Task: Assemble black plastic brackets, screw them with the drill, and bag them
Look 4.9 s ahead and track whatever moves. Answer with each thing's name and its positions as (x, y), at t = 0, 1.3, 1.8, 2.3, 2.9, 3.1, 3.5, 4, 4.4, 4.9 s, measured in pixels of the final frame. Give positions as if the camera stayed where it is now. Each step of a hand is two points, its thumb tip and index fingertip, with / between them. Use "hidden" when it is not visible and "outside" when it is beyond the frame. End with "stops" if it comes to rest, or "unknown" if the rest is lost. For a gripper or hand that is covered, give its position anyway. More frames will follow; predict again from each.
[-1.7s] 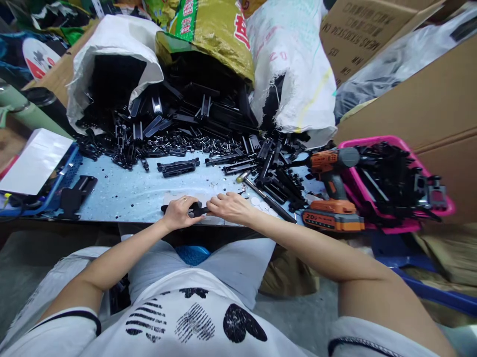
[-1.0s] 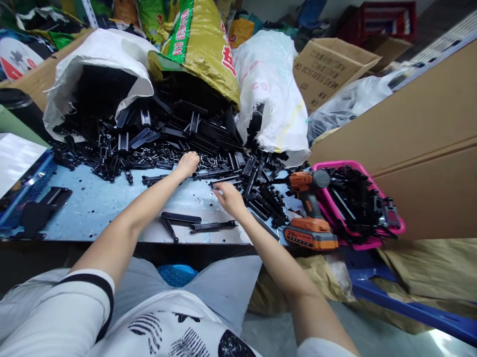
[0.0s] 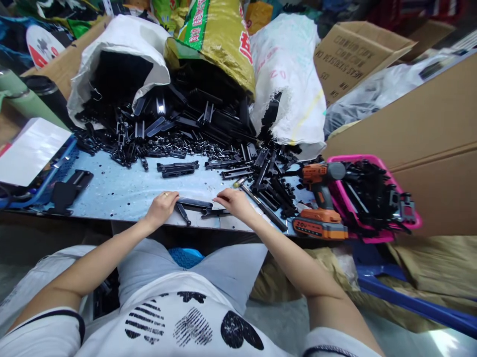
black plastic bracket body: (195, 203) (185, 204) (185, 204) (182, 203) (202, 209) (201, 210) (196, 255) (195, 206) (176, 175) (176, 175)
thin black plastic strip: (216, 213) (216, 213) (216, 213) (216, 213) (219, 217) (221, 217) (223, 266) hidden hidden hidden
black plastic bracket body: hidden hidden hidden hidden hidden hidden hidden hidden (231, 130) (208, 202)
left hand: (178, 198)/(182, 195) (188, 215)/(185, 217) (190, 212)/(186, 216) (190, 212)/(185, 216) (200, 217)/(203, 206) (207, 208)/(198, 206) (196, 245)/(189, 244) (198, 222)/(199, 202) (154, 158)/(148, 152) (149, 160)/(141, 153)
right hand: (215, 197)/(217, 199) (181, 209)/(175, 194) (185, 203)/(176, 196) (183, 203)/(177, 198) (215, 221)/(223, 204) (222, 218)/(232, 218) (231, 252)/(230, 248) (198, 174)/(198, 167) (229, 136)/(232, 134) (210, 208)/(209, 195)

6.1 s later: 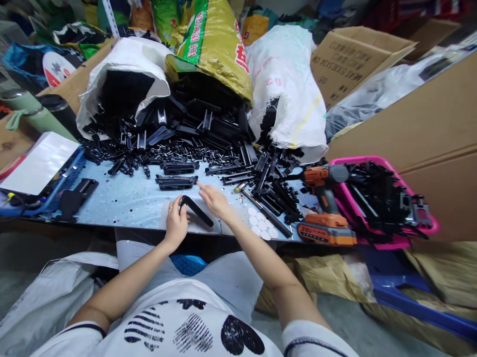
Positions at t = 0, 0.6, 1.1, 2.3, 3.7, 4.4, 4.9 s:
black plastic bracket body: (198, 210) (192, 212) (185, 214) (196, 211) (201, 212) (204, 271) (183, 188)
short black plastic arm: (183, 208) hidden hidden (184, 223) hidden hidden hidden
thin black plastic strip: hidden (218, 178) (213, 224) (226, 217) (217, 219) (222, 279) hidden
left hand: (185, 206)/(185, 191) (192, 214)/(197, 205) (206, 230)/(203, 211) (215, 163)/(215, 165) (199, 222)/(201, 208) (184, 267)/(209, 250) (182, 186)/(182, 177)
right hand: (204, 188)/(202, 179) (222, 189)/(226, 182) (213, 226)/(217, 222) (229, 173)/(229, 174) (216, 221)/(217, 209) unknown

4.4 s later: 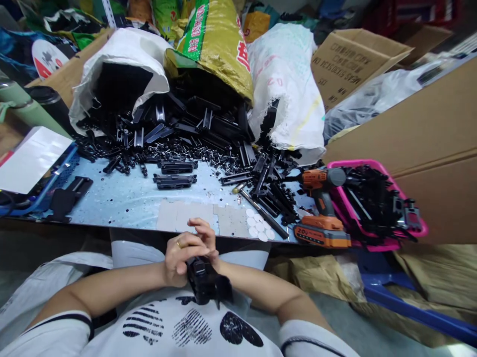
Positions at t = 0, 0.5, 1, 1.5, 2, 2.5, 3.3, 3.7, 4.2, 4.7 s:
black plastic bracket body: (203, 278) (182, 189) (175, 189) stops
black plastic bracket body: hidden (246, 153) (209, 184) (196, 215) (201, 209) (196, 209) (195, 222) (192, 214) (187, 215) (187, 215)
short black plastic arm: hidden hidden hidden (149, 204) (184, 206) (187, 208) hidden hidden hidden hidden
thin black plastic strip: hidden hidden hidden hidden hidden hidden (260, 181) (230, 200) (212, 224) (212, 221)
left hand: (183, 276)/(209, 257) (181, 188)/(181, 178) (143, 171)/(141, 171) (146, 207)/(147, 202) (184, 209)/(188, 196) (187, 208)/(192, 195) (194, 220)/(205, 218) (197, 218)/(198, 214) (208, 232)/(204, 212) (208, 231)/(203, 216)

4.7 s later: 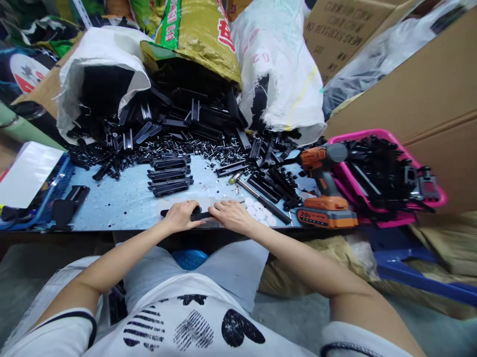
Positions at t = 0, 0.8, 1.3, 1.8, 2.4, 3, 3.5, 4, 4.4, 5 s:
black plastic bracket body: (183, 211) (193, 209) (193, 209) (193, 209) (198, 209) (198, 213) (191, 231) (180, 291) (168, 203) (163, 203)
thin black plastic strip: (209, 214) (224, 218) (224, 218) (224, 218) (224, 218) (219, 218) (215, 231) (222, 287) hidden hidden
left hand: (204, 224)/(199, 210) (184, 179)/(183, 180) (176, 204)/(173, 204) (177, 212)/(180, 206) (192, 218)/(198, 208) (200, 224)/(202, 207) (197, 223)/(188, 223) (170, 290)/(197, 256) (181, 208)/(184, 199) (109, 175)/(104, 177)
right hand: (210, 218)/(214, 213) (225, 162)/(223, 162) (214, 171)/(211, 169) (212, 203)/(211, 201) (213, 206)/(211, 208) (214, 223)/(207, 211) (215, 237)/(226, 227) unknown

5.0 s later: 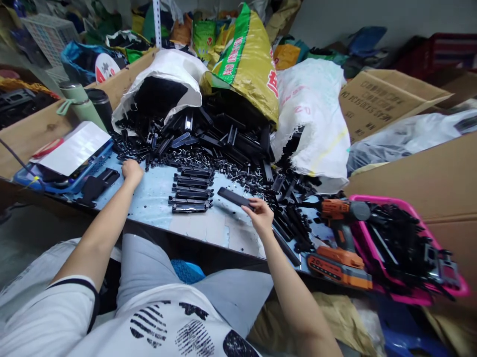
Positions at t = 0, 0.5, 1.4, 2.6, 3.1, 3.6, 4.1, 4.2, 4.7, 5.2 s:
black plastic bracket body: (235, 198) (221, 215) (223, 229) (221, 227) (219, 226) (212, 225) (209, 227) (210, 228) (211, 227) (223, 225)
short black plastic arm: hidden (188, 205) (213, 220) (212, 231) (213, 240) hidden hidden hidden hidden (214, 231)
thin black plastic strip: hidden hidden hidden hidden hidden (249, 248) (258, 248) (261, 248) (262, 244) (257, 242)
left hand: (141, 166)/(135, 167) (181, 208)/(183, 202) (209, 220)/(213, 212) (208, 225)/(205, 209) (218, 229)/(225, 225) (226, 235)/(227, 228) (226, 247)/(225, 227) (225, 244)/(224, 226) (226, 244)/(224, 228) (232, 178)/(236, 177)
right hand: (245, 208)/(251, 208) (219, 219)/(220, 208) (228, 219)/(223, 208) (237, 207)/(237, 195) (297, 192)/(295, 190) (236, 250)/(239, 246) (238, 246)/(236, 239) (239, 244)/(238, 238) (239, 239)/(238, 235) (248, 240)/(249, 235)

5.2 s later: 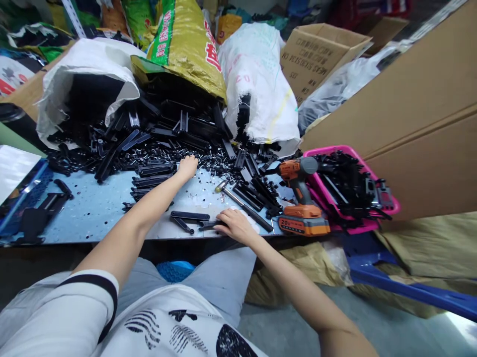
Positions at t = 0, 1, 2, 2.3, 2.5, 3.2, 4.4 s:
black plastic bracket body: (190, 216) (190, 216) (184, 219) (190, 216) (194, 217) (164, 274) (171, 218)
thin black plastic strip: (212, 225) (218, 227) (218, 227) (211, 227) (214, 225) (180, 277) (196, 218)
left hand: (193, 165)/(197, 163) (198, 180)/(201, 177) (173, 214)/(173, 203) (177, 220)/(178, 211) (195, 223)/(194, 211) (149, 249)/(155, 262) (169, 217)/(165, 218)
right hand: (218, 223)/(219, 217) (209, 207)/(210, 207) (183, 217)/(180, 209) (214, 226)/(218, 207) (219, 230)/(229, 221) (191, 270)/(189, 260) (215, 211)/(218, 203)

